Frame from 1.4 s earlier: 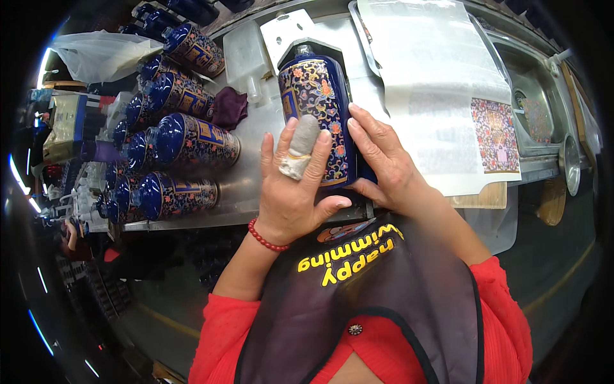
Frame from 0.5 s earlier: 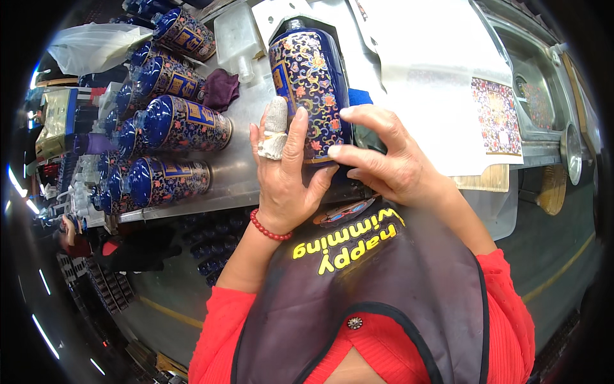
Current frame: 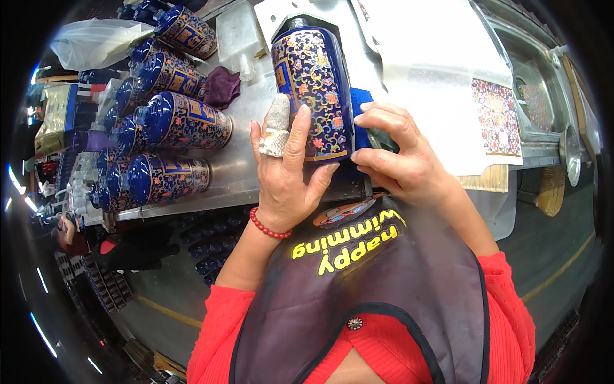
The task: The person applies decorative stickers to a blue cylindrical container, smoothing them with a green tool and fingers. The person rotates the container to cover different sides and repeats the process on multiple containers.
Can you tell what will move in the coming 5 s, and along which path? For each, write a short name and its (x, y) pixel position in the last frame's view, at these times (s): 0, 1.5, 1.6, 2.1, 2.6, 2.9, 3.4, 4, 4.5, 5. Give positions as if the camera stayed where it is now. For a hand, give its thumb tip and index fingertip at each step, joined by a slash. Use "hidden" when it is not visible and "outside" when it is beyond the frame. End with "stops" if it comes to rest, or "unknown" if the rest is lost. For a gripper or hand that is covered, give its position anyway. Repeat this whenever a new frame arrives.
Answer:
green scraper: (382, 139) (382, 139) (382, 139) (382, 139) (382, 139) (382, 139) (382, 139) (382, 139) (383, 127) (371, 83)
right hand: (367, 165)/(349, 153) (362, 158)/(354, 112) (362, 159)/(354, 114) (363, 160)/(354, 116) (364, 158)/(356, 112) (365, 160)/(361, 105) (362, 171)/(347, 129) (363, 167)/(343, 142) (371, 145)/(357, 110) (365, 67)/(363, 59)

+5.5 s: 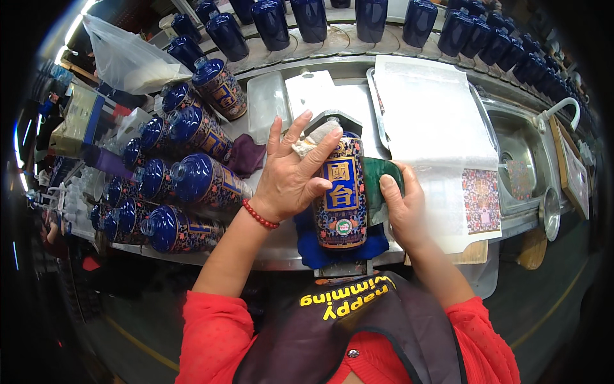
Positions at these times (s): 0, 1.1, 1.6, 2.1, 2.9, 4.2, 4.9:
green scraper: (381, 186) hidden (371, 142) (356, 213) (356, 158) (373, 202) (373, 201)
left hand: (337, 189)/(341, 135) (308, 223)/(300, 190) (350, 244)/(310, 193) (352, 246)/(313, 193) (344, 244)/(301, 193) (332, 242)/(341, 214) (344, 272)/(319, 216)
right hand: (384, 176)/(380, 169) (321, 179)/(317, 169) (354, 163)/(344, 151) (356, 223)/(351, 205) (366, 148)/(363, 128) (372, 193)/(372, 173) (372, 193)/(371, 172)

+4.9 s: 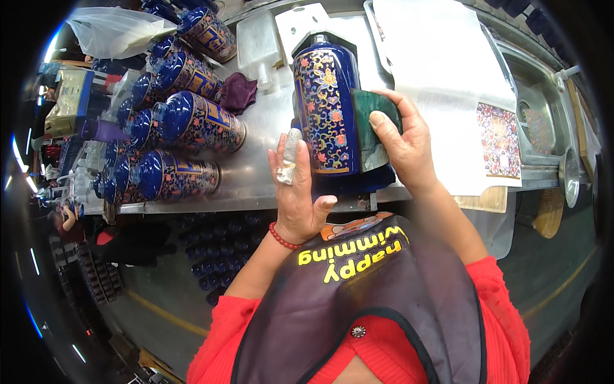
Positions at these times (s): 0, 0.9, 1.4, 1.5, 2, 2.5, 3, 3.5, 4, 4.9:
blue bottle with floral decoration: (326, 108) (327, 108) (327, 108) (327, 110) (325, 110) (303, 111) (299, 112) (295, 113) (292, 114) (320, 129)
green scraper: (375, 127) (379, 127) (348, 163) (365, 127) (385, 113) hidden hidden hidden hidden hidden
floral decal sheet: (499, 141) (499, 141) (499, 141) (499, 141) (499, 141) (499, 141) (501, 144) (502, 144) (510, 144) (520, 107)
floral decal sheet: (537, 129) (537, 129) (537, 129) (537, 129) (537, 129) (537, 129) (537, 129) (537, 129) (537, 129) (533, 92)
left hand: (342, 206)/(312, 141) (378, 187)/(364, 115) (350, 179)/(315, 108) (348, 182)/(307, 111) (347, 176)/(292, 114) (331, 174)/(283, 116) (328, 174)/(280, 117) (323, 176)/(275, 118) (318, 174)/(279, 120) (340, 184)/(287, 127)
right hand: (371, 116)/(370, 94) (374, 121)/(373, 100) (367, 153)/(355, 143) (366, 129)/(354, 111) (382, 118)/(377, 101) (509, 123)/(511, 113) (500, 115)/(512, 120) (512, 120)/(516, 118) (526, 119)/(529, 119) (525, 90)/(528, 87)

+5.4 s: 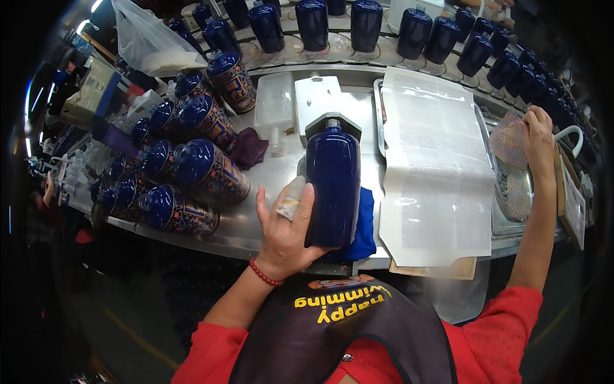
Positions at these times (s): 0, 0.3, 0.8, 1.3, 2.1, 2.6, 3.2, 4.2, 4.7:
floral decal sheet: (509, 142) (458, 142) (382, 223) (333, 211) (338, 191) (338, 194) (335, 189) (336, 191) (339, 193)
left hand: (336, 244)/(309, 184) (341, 252)/(322, 171) (358, 232)/(350, 210) (307, 175)/(303, 178) (300, 141)/(301, 140) (329, 202)/(315, 152) (321, 220)/(312, 150) (327, 215)/(312, 149) (326, 246)/(302, 163)
right hand: (524, 123)/(528, 122) (486, 118)/(494, 120) (415, 204)/(434, 199) (364, 165)/(381, 166) (373, 143)/(377, 135) (345, 200)/(353, 153) (348, 218)/(354, 160) (348, 216)/(355, 149) (353, 221)/(363, 150)

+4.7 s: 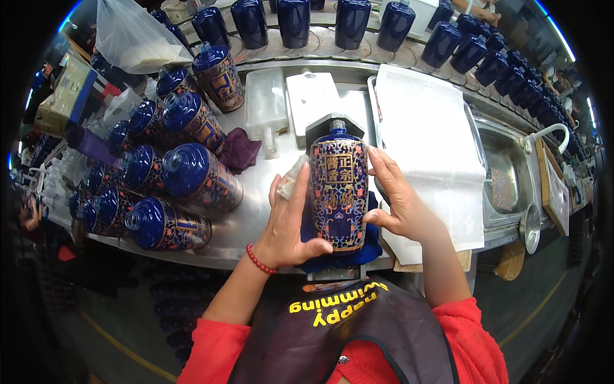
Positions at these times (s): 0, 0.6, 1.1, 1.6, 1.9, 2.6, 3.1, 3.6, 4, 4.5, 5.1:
blue bottle with floral decoration: (339, 190) (347, 186) (349, 186) (349, 187) stops
floral decal sheet: (340, 195) (342, 193) (354, 193) stops
left hand: (335, 252)/(303, 166) (337, 248)/(305, 195) (344, 251)/(313, 199) (352, 245)/(335, 194) (354, 247)/(336, 196) (358, 248)/(338, 194) (334, 193)/(319, 148) (340, 191)/(320, 144) (331, 187)/(314, 142) (351, 197)/(331, 143) (352, 192)/(327, 141)
right hand: (360, 224)/(367, 151) (365, 230)/(375, 158) (364, 217)/(370, 155) (355, 218)/(360, 157) (360, 221)/(364, 158) (351, 208)/(352, 149) (352, 207)/(355, 148) (353, 209)/(358, 147) (353, 207)/(356, 148) (352, 203)/(356, 145) (354, 203)/(361, 144)

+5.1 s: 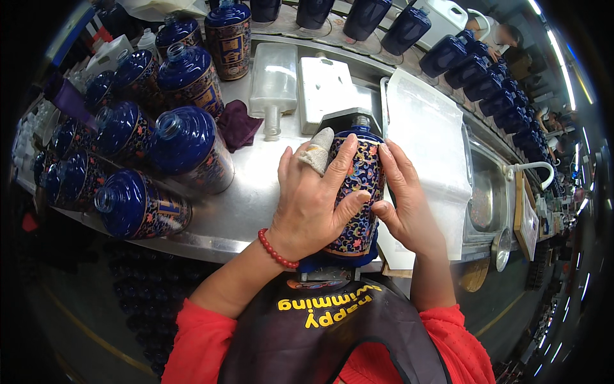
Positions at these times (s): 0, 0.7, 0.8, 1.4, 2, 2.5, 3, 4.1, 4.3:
left hand: (369, 197)/(351, 138) (370, 201)/(356, 144) (368, 204)/(352, 140) (337, 241)/(321, 172) (341, 227)/(328, 167) (347, 237)/(328, 167) (346, 242)/(319, 167) (386, 238)/(360, 162) (379, 232)/(346, 157)
right hand: (367, 208)/(381, 147) (368, 209)/(381, 147) (370, 210)/(384, 147) (361, 242)/(381, 161) (358, 251)/(381, 158) (356, 252)/(379, 158) (357, 248)/(380, 158) (356, 249)/(377, 164) unknown

